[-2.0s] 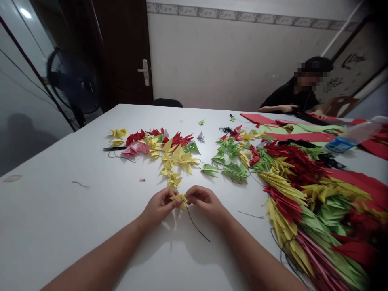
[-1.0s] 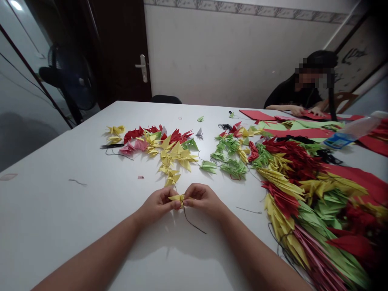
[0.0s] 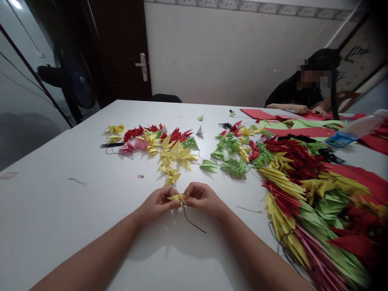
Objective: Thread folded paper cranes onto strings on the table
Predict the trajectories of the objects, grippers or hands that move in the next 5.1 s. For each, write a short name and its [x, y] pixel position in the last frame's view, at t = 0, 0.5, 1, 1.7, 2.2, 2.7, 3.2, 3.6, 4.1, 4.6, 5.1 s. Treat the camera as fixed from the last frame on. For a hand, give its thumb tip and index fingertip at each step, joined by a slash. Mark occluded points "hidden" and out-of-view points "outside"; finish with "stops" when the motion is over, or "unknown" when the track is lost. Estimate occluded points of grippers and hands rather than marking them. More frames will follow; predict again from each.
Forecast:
right hand: [183, 204]/[187, 199] [182, 205]/[187, 201] [183, 206]/[188, 200] [182, 205]/[188, 202] [182, 206]/[187, 201] [185, 210]/[188, 203] [183, 209]/[189, 203] [183, 210]/[189, 202] [184, 207]/[186, 198] [184, 204]/[184, 198] [184, 193]/[186, 191]

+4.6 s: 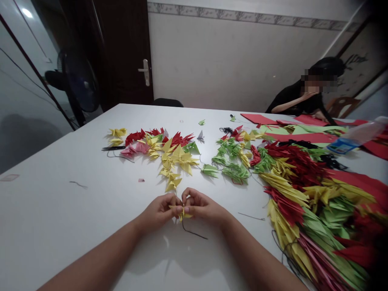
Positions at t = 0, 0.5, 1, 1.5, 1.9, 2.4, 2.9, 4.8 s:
string of yellow paper cranes: [175, 189] [175, 188] [172, 187] [173, 190] [182, 203] [202, 211] [220, 220] [169, 202]
left hand: [183, 208]/[170, 211] [182, 201]/[171, 208] [173, 192]/[165, 202] [174, 196]/[167, 204] [157, 181]/[158, 188] [161, 186]/[163, 179] [178, 185]/[175, 176] [110, 198]/[110, 200]
right hand: [185, 210]/[185, 204] [185, 198]/[188, 196] [178, 213]/[184, 216] [178, 216]/[181, 225] [226, 241]/[235, 256] [312, 269]/[317, 289] outside [241, 200]/[242, 209]

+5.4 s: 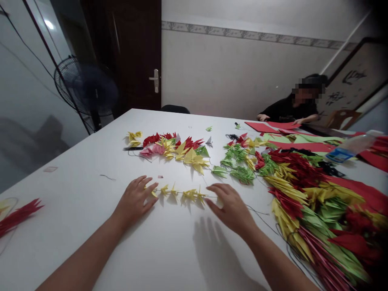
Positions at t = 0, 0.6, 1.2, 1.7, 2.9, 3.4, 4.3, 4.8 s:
string of yellow paper cranes: [185, 194] [182, 197] [184, 199] [185, 199] [194, 202] [192, 201] [188, 201] [187, 201]
left hand: [154, 196]/[157, 185] [151, 193]/[154, 189] [146, 197]/[144, 184] [146, 193]/[147, 193] [152, 203]/[149, 204] [149, 194]/[143, 192] [142, 191]/[139, 185] [145, 197]/[146, 184]
right hand: [210, 197]/[209, 189] [204, 199]/[201, 198] [212, 203]/[208, 195] [220, 199]/[217, 198] [233, 197]/[230, 193] [242, 210]/[240, 211] [238, 203]/[237, 203] [239, 202]/[236, 202]

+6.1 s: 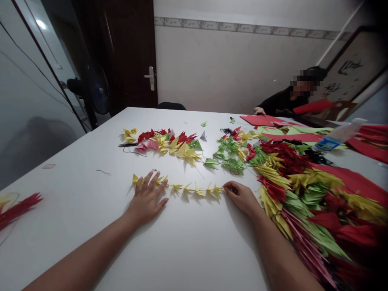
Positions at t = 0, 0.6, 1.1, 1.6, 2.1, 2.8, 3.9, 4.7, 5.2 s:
string of yellow paper cranes: [179, 189] [181, 185] [180, 181] [180, 180] stops
left hand: [168, 198]/[168, 180] [182, 186]/[179, 173] [187, 186]/[185, 170] [202, 188]/[199, 169] [218, 191]/[213, 175] [180, 191]/[177, 170] [157, 189]/[153, 173] [175, 188]/[173, 172] [192, 192]/[192, 174]
right hand: [227, 189]/[224, 189] [227, 185]/[224, 185] [223, 176]/[221, 176] [223, 178]/[221, 178] stops

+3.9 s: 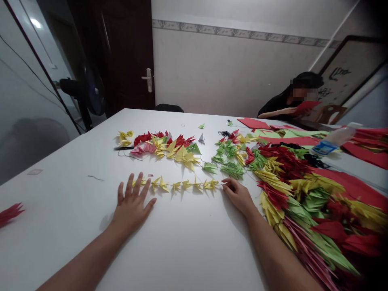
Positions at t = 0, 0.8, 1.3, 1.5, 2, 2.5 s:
left hand: [153, 198]/[149, 179] [172, 196]/[170, 178] [190, 201]/[190, 181] [194, 199]/[192, 182] [202, 197]/[201, 181] [216, 198]/[215, 180]

